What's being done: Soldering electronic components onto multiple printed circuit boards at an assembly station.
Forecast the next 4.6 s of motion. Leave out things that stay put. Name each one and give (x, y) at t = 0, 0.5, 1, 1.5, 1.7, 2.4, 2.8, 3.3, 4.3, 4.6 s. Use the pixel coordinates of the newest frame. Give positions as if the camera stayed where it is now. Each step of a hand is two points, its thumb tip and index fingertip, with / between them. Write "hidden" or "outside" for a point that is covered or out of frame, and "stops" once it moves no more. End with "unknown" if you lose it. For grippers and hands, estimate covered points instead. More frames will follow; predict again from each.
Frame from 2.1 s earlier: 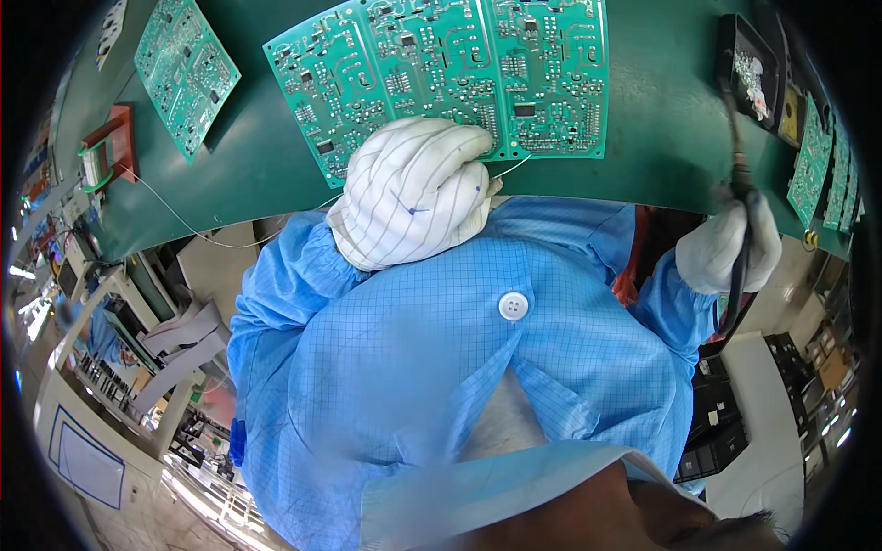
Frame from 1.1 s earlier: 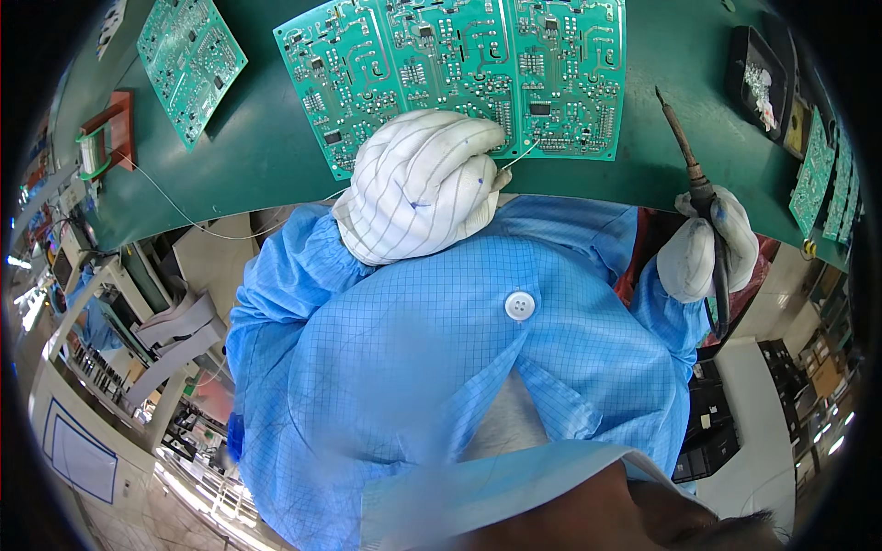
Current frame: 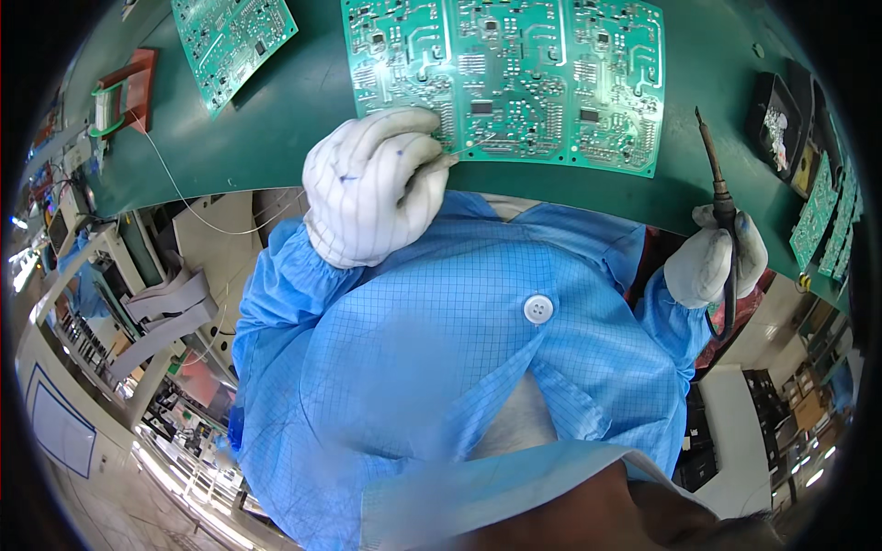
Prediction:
soldering iron: (722, 204) (748, 214) (740, 203) (688, 185) (677, 181) (646, 202) (644, 201) (677, 197) (679, 163) (756, 198)
green three-section circuit board panel: (513, 79) (513, 79) (513, 79) (513, 79) (513, 79) (513, 79) (513, 79) (513, 79) (555, 60) (606, 93)
thin solder wire: (227, 233) (246, 213) (245, 207) (243, 210) (243, 210) (236, 221) (235, 221) (237, 223) (198, 215) (215, 208)
left hand: (426, 157)/(432, 144) (485, 141)/(488, 139) (478, 143)/(480, 139) (493, 154)/(494, 141) (496, 155)/(497, 141) (462, 156)/(463, 156) (479, 151)/(476, 140) (474, 145)/(467, 139) (398, 31)/(367, 19) (454, 65)/(435, 20)
right hand: (721, 234)/(743, 220) (744, 250)/(768, 232) (742, 240)/(759, 219) (704, 237)/(706, 190) (691, 232)/(691, 183) (645, 246)/(664, 211) (642, 241)/(661, 210) (672, 228)/(699, 209) (669, 192)/(699, 175) (748, 228)/(772, 219)

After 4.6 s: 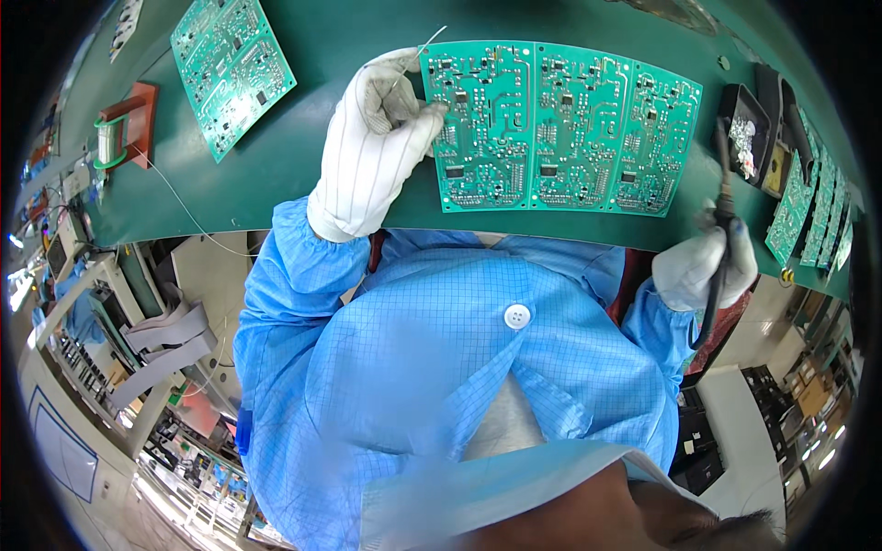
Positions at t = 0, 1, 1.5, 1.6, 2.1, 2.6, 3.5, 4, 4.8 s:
soldering iron: (725, 207) (728, 183) (728, 177) (741, 178) (717, 175) (705, 168) (704, 159) (766, 222) (706, 164)
green three-section circuit board panel: (576, 129) (596, 144) stops
thin solder wire: (227, 249) (230, 243) (232, 246) (232, 244) (246, 224) (255, 214) (259, 217) (233, 237) (262, 202)
left hand: (438, 114)/(419, 71) (458, 125)/(432, 105) (463, 132)/(440, 103) (466, 132)/(447, 96) (566, 133)/(554, 118) (574, 127)/(572, 116) (579, 126)/(570, 111) (497, 115)/(491, 107) (577, 130)/(579, 112)
right hand: (719, 236)/(741, 225) (715, 198)/(738, 188) (719, 193)/(742, 185) (725, 192)/(749, 185) (719, 201)/(731, 178) (710, 200)/(715, 173) (714, 194)/(716, 164) (757, 229)/(770, 219) (717, 202)/(720, 173)

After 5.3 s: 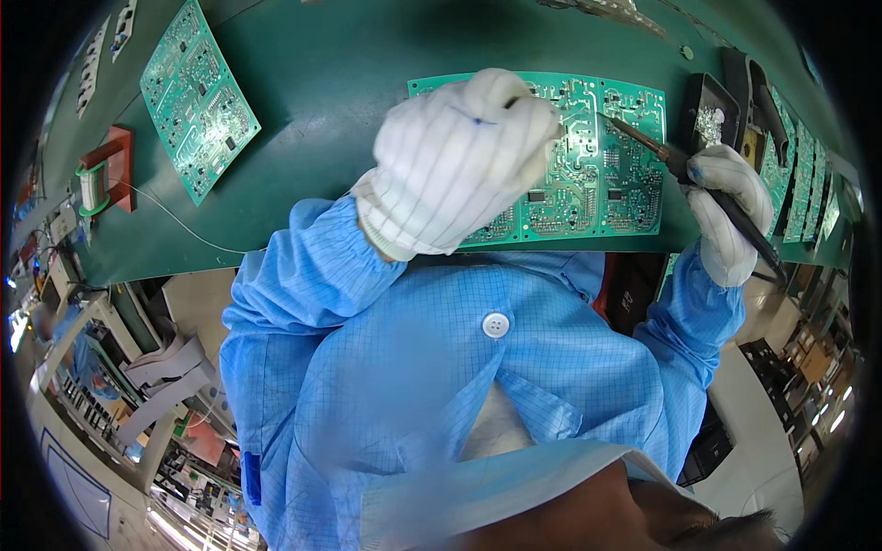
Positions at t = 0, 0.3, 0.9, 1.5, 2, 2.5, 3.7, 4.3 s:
soldering iron: (678, 163) (720, 191) (732, 154) (616, 157) (609, 148) (607, 144) (612, 140) (657, 138)
thin solder wire: (234, 251) (208, 267) (204, 276) (206, 270) (211, 267) stops
left hand: (533, 139)/(530, 126) (480, 126)/(473, 114) (462, 125)/(446, 117) (450, 137)/(451, 132) (454, 134)/(451, 128) (453, 133)/(450, 127) (474, 120)/(465, 107) (437, 109)/(436, 102)
right hand: (694, 201)/(698, 171) (724, 210)/(741, 201) (718, 153)/(733, 140) (630, 194)/(635, 156) (624, 187)/(625, 148) (626, 183)/(624, 143) (621, 169)/(630, 135) (666, 163)/(676, 136)

